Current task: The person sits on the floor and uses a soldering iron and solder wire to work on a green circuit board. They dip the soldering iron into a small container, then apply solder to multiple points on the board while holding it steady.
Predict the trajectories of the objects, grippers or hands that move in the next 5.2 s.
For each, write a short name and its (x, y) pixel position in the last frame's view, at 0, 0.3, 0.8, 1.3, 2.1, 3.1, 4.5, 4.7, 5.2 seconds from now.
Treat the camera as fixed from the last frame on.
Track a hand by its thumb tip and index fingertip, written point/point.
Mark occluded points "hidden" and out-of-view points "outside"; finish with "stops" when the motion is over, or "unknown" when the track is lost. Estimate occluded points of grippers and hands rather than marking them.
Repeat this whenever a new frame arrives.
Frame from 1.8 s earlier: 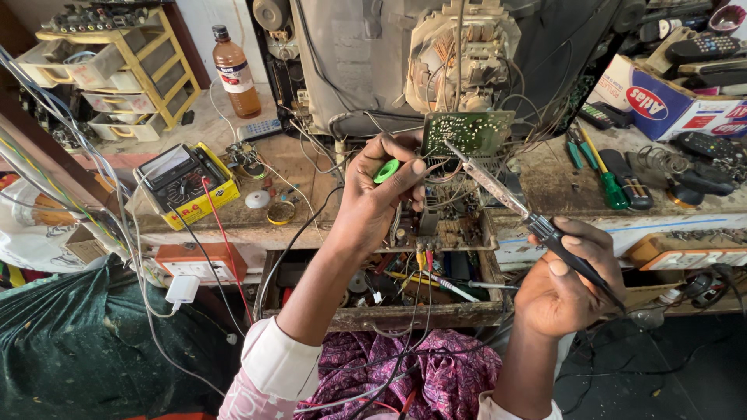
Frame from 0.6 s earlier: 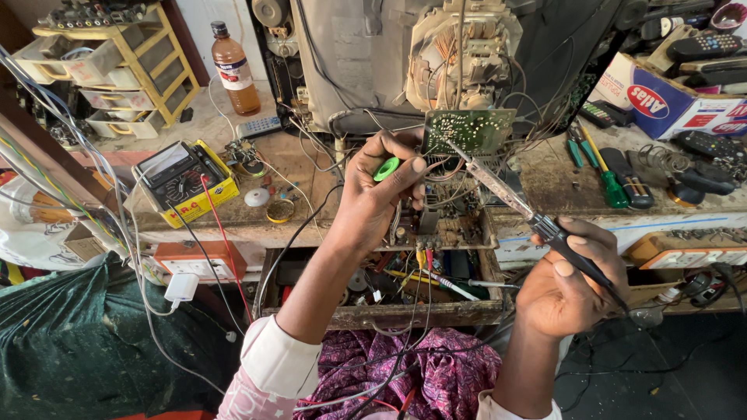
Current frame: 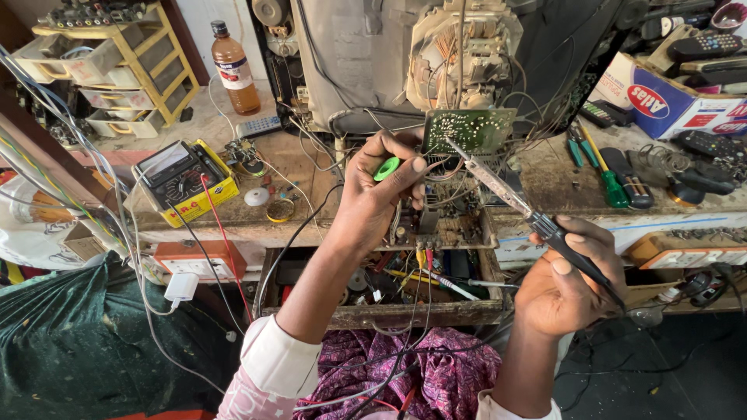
right hand: (562, 261)/(575, 242) (568, 264)/(583, 244) (572, 263)/(582, 236) (568, 252)/(578, 228) (570, 250)/(578, 227) (569, 251)/(579, 231) (552, 271)/(576, 246) (563, 267)/(583, 248) (559, 258)/(575, 238)

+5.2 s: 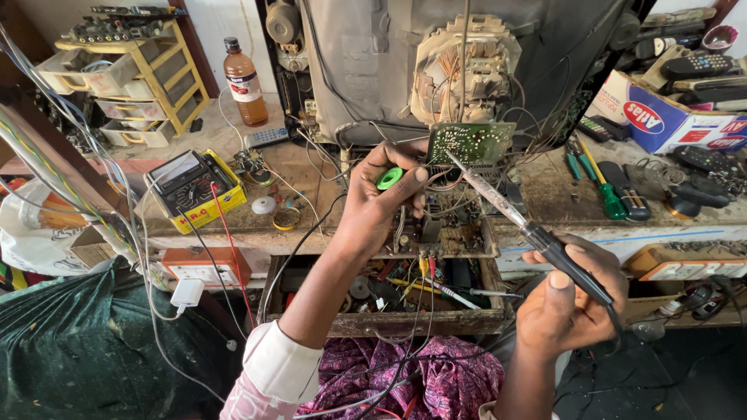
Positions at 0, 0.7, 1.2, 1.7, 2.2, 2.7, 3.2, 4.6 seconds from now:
soldering iron with black handle: (528, 226) (525, 226) (523, 228) (506, 242) (508, 245) (498, 244) stops
right hand: (560, 271)/(575, 252) (560, 271)/(571, 253) (555, 273)/(569, 253) (526, 288)/(547, 266) (525, 297)/(547, 274) (514, 289)/(535, 270) (519, 294)/(540, 271) (518, 297)/(538, 273)

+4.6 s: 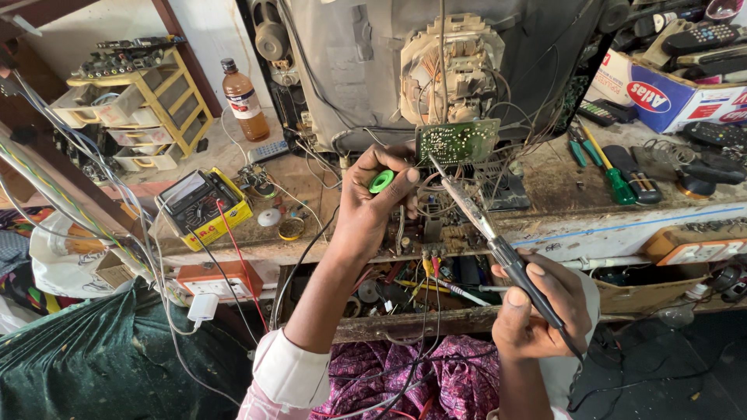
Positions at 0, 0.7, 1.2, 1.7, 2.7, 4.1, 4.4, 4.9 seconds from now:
right hand: (519, 292)/(537, 266) (513, 286)/(532, 263) (512, 287)/(532, 263) (513, 286)/(533, 263) (522, 286)/(542, 262) (530, 285)/(552, 262) (529, 286)/(550, 261) (534, 289)/(555, 264)

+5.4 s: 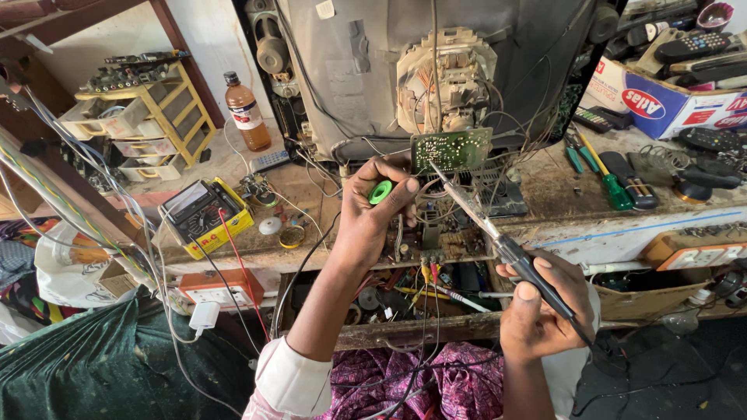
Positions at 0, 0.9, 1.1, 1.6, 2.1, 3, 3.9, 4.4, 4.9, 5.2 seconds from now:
soldering iron with black handle: (503, 240) (505, 243) (504, 242) (501, 241) (501, 240) (530, 237) (525, 231) stops
left hand: (415, 182)/(405, 184) (413, 183)/(404, 185) (414, 183)/(405, 185) (413, 183)/(402, 186) (412, 183)/(404, 185) (414, 187)/(411, 179) (420, 182)/(418, 176) (422, 180)/(417, 180) stops
right hand: (529, 287)/(548, 261) (531, 291)/(550, 266) (532, 290)/(550, 265) (528, 287)/(546, 262) (528, 287)/(546, 262) (575, 273)/(561, 254) (563, 268)/(560, 250) stops

